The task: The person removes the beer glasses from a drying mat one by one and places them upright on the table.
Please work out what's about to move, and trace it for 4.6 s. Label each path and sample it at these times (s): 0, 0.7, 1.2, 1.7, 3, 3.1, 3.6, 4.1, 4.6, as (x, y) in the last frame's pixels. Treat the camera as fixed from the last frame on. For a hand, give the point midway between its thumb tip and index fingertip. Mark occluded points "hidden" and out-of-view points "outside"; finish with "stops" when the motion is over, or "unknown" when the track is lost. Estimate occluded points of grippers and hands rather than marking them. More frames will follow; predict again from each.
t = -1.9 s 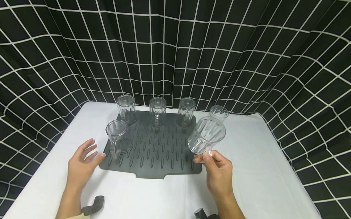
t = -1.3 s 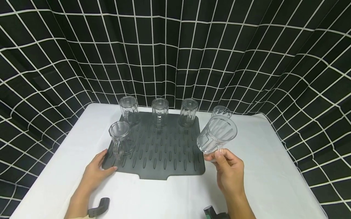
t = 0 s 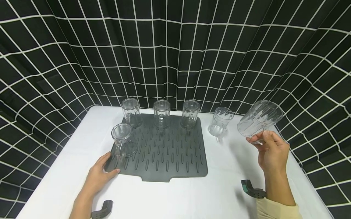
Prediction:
clear glass beer mug: (260, 119) (249, 120) (245, 124) stops
right hand: (264, 133) (258, 130) (255, 132) (252, 132) (273, 141) (271, 142) (259, 145) (236, 144) (203, 148)

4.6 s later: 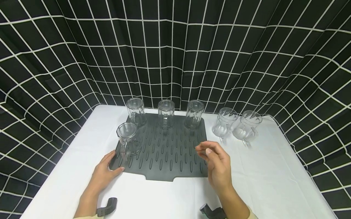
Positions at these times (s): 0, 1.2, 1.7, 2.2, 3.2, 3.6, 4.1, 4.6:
clear glass beer mug: (129, 139) (129, 139) (129, 139) (129, 139) (129, 138) (130, 137) (134, 137) (149, 135)
right hand: (208, 148) (157, 147) (142, 148) (132, 148) (122, 149) (123, 149) (130, 150) (145, 151)

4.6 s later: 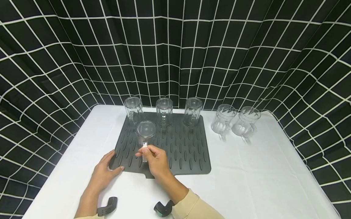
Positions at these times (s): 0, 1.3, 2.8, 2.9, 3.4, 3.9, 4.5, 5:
clear glass beer mug: (147, 134) (187, 134) (198, 138) (199, 138) (201, 140) (202, 141) (200, 142) (197, 143)
left hand: (121, 158) (121, 159) (121, 159) (121, 159) (121, 157) (130, 149) (158, 141) (173, 140)
right hand: (144, 150) (183, 150) (193, 155) (193, 156) (194, 159) (193, 160) (190, 163) (187, 164)

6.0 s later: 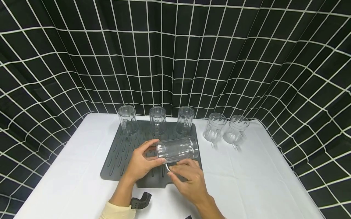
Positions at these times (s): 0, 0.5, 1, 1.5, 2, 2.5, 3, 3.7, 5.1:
clear glass beer mug: (178, 150) (175, 144) (176, 144) (177, 144) (177, 145) (177, 148) (181, 147) (195, 140) (236, 125)
left hand: (165, 150) (162, 147) (164, 148) (168, 153) (169, 154) (171, 155) (166, 153) (148, 149) (116, 156)
right hand: (174, 171) (195, 153) (192, 155) (190, 156) (182, 162) (180, 165) (183, 165) (196, 157) (238, 137)

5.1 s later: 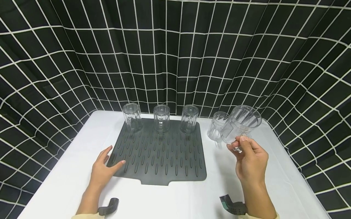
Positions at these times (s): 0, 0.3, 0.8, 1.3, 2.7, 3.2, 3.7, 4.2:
clear glass beer mug: (241, 125) (247, 121) (262, 118) (277, 113) (266, 127) stops
left hand: (121, 153) (121, 158) (123, 162) unknown
right hand: (242, 137) (250, 133) (266, 128) (285, 123) (275, 135) (274, 137) (276, 136) (293, 137)

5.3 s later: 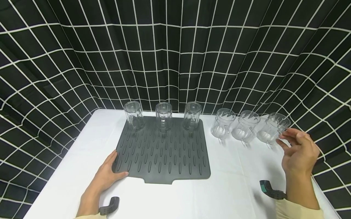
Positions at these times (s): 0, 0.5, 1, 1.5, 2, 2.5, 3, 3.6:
right hand: (296, 131) (283, 129) (261, 126) (234, 122) (219, 120) (211, 120) (206, 120) (199, 121)

